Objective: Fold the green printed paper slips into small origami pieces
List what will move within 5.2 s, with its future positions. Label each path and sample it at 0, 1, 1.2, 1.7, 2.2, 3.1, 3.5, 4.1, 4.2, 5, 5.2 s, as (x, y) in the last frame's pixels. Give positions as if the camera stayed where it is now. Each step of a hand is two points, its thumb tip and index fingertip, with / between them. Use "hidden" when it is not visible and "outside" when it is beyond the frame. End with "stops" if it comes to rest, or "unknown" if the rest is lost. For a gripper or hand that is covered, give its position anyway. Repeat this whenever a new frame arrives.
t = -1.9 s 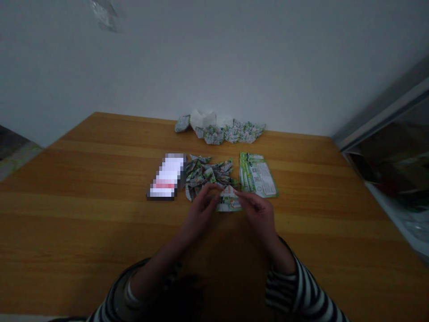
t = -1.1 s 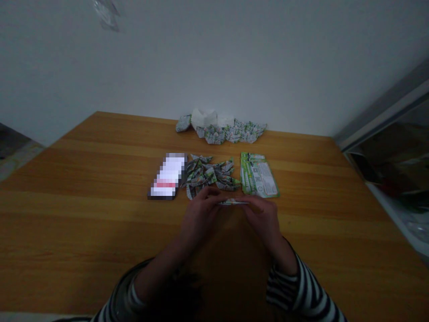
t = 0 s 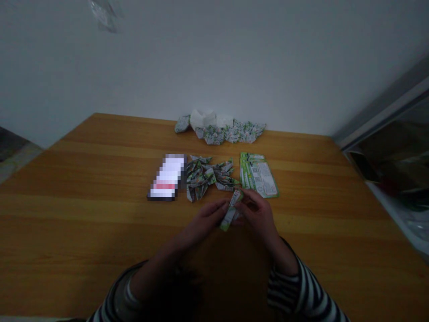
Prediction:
green printed paper slip: (231, 210) (232, 202) (233, 205) (233, 205) (230, 206) (215, 209) (218, 212) (236, 194) (233, 194) (236, 196) (235, 197)
left hand: (232, 207)/(240, 202) (229, 207)/(234, 190) (229, 204)/(228, 193) (234, 209)/(226, 212) (228, 203)/(224, 210) (215, 191)/(216, 196) (215, 189)/(215, 195) (225, 207)/(236, 191) (226, 208)/(235, 190) (233, 208)/(240, 193) (233, 208)/(240, 194)
right hand: (236, 203)/(235, 191) (237, 206)/(228, 194) (238, 206)/(229, 193) (234, 212)/(224, 203) (231, 215)/(224, 207) (221, 218)/(218, 213) (227, 207)/(222, 212) (235, 203)/(229, 202) (236, 201)/(228, 201) (236, 203)/(234, 201) (237, 203)/(235, 201)

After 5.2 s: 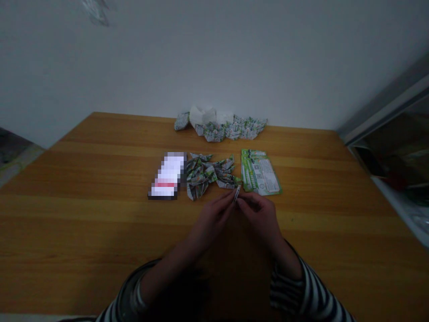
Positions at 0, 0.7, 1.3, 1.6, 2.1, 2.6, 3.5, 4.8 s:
green printed paper slip: (237, 195) (224, 204) (234, 200) (230, 200) (228, 203) (234, 197) (227, 218) (236, 202)
left hand: (234, 206)/(242, 191) (219, 202)/(231, 191) (233, 211)/(233, 183) (230, 198)/(231, 189) (226, 194)/(226, 192) (237, 205)/(237, 203) (233, 201)/(231, 211) (229, 204)/(230, 199)
right hand: (239, 201)/(236, 199) (230, 207)/(229, 194) (244, 204)/(235, 203) (239, 203)/(231, 200) (233, 203)/(233, 195) (235, 202)/(241, 187) (230, 211)/(221, 194) (240, 205)/(240, 199)

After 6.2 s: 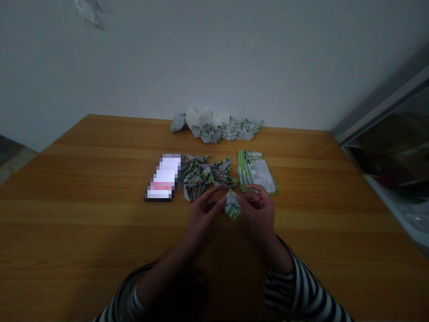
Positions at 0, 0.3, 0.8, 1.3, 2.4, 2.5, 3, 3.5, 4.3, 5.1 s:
green printed paper slip: (232, 205) (230, 208) (219, 202) (233, 198) (234, 201) (236, 199) (236, 202) (231, 200) (228, 202) (230, 203)
left hand: (228, 200)/(224, 189) (228, 200)/(227, 201) (218, 193)/(224, 200) (227, 203)/(229, 189) (231, 206)/(235, 199) (231, 208)/(238, 203) (233, 211)/(237, 196) (231, 214)/(230, 196) (227, 203)/(231, 197) (220, 214)/(233, 199)
right hand: (237, 197)/(245, 189) (230, 202)/(234, 192) (227, 219)/(224, 192) (241, 202)/(239, 203) (236, 197)/(233, 193) (235, 199)/(231, 191) (235, 201)/(231, 183) (231, 207)/(225, 187) (237, 202)/(229, 202) (229, 204)/(229, 215)

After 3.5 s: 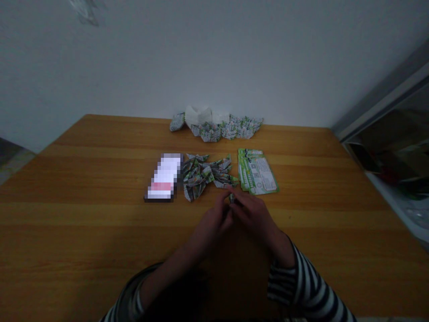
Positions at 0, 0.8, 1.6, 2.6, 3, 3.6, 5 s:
green printed paper slip: (232, 199) (229, 201) (231, 202) (228, 198) (230, 205) (223, 207) (227, 192)
left hand: (232, 213)/(231, 195) (227, 202)/(231, 196) (220, 213)/(234, 198) (215, 194)/(218, 195) (228, 214)/(229, 207) (227, 209)/(218, 202) (206, 186)/(206, 173)
right hand: (232, 206)/(225, 186) (238, 201)/(230, 201) (230, 203)/(229, 214) (245, 197)/(233, 191) (243, 198)/(233, 199) (233, 207)/(232, 207) (255, 192)/(254, 180)

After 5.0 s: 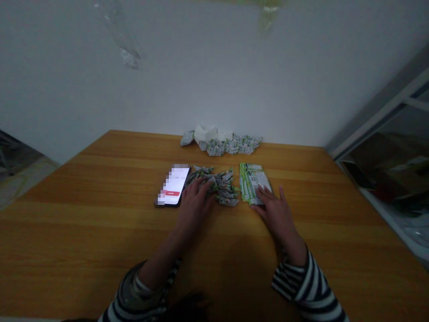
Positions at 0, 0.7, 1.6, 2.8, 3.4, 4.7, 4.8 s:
folded green printed origami piece: hidden hidden (210, 176) (236, 209) (239, 206) (242, 210) (242, 211)
left hand: (211, 194)/(211, 183) (212, 191)/(210, 179) (210, 180)/(209, 181) (234, 204)/(234, 208) (234, 205)/(239, 201) (240, 213)/(243, 194) (241, 211)/(240, 194)
right hand: (255, 203)/(254, 192) (253, 204)/(254, 192) (254, 205)/(254, 192) (242, 209)/(238, 214) (241, 206)/(237, 193) (248, 215)/(238, 203) (246, 215)/(237, 203)

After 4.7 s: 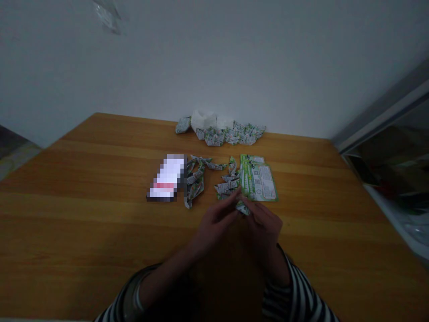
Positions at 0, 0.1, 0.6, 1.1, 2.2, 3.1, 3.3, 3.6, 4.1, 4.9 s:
folded green printed origami piece: (243, 207) (242, 208) (234, 216) (237, 212) (242, 207) (237, 207) (240, 205) (241, 205) (240, 207) (235, 205)
left hand: (240, 210)/(244, 190) (242, 209)/(240, 189) (232, 208)/(238, 202) (238, 212)/(239, 215) (230, 200)/(235, 205) (234, 203)/(234, 205) (237, 207)/(237, 204) (234, 206)/(230, 208) (234, 213)/(245, 205) (230, 208)/(240, 208)
right hand: (248, 211)/(239, 199) (247, 212)/(238, 199) (237, 208)/(233, 199) (242, 206)/(236, 199) (250, 201)/(244, 198) (242, 203)/(241, 202) (243, 202)/(245, 202) (247, 199)/(248, 202) (246, 201)/(249, 202) (238, 208)/(238, 210)

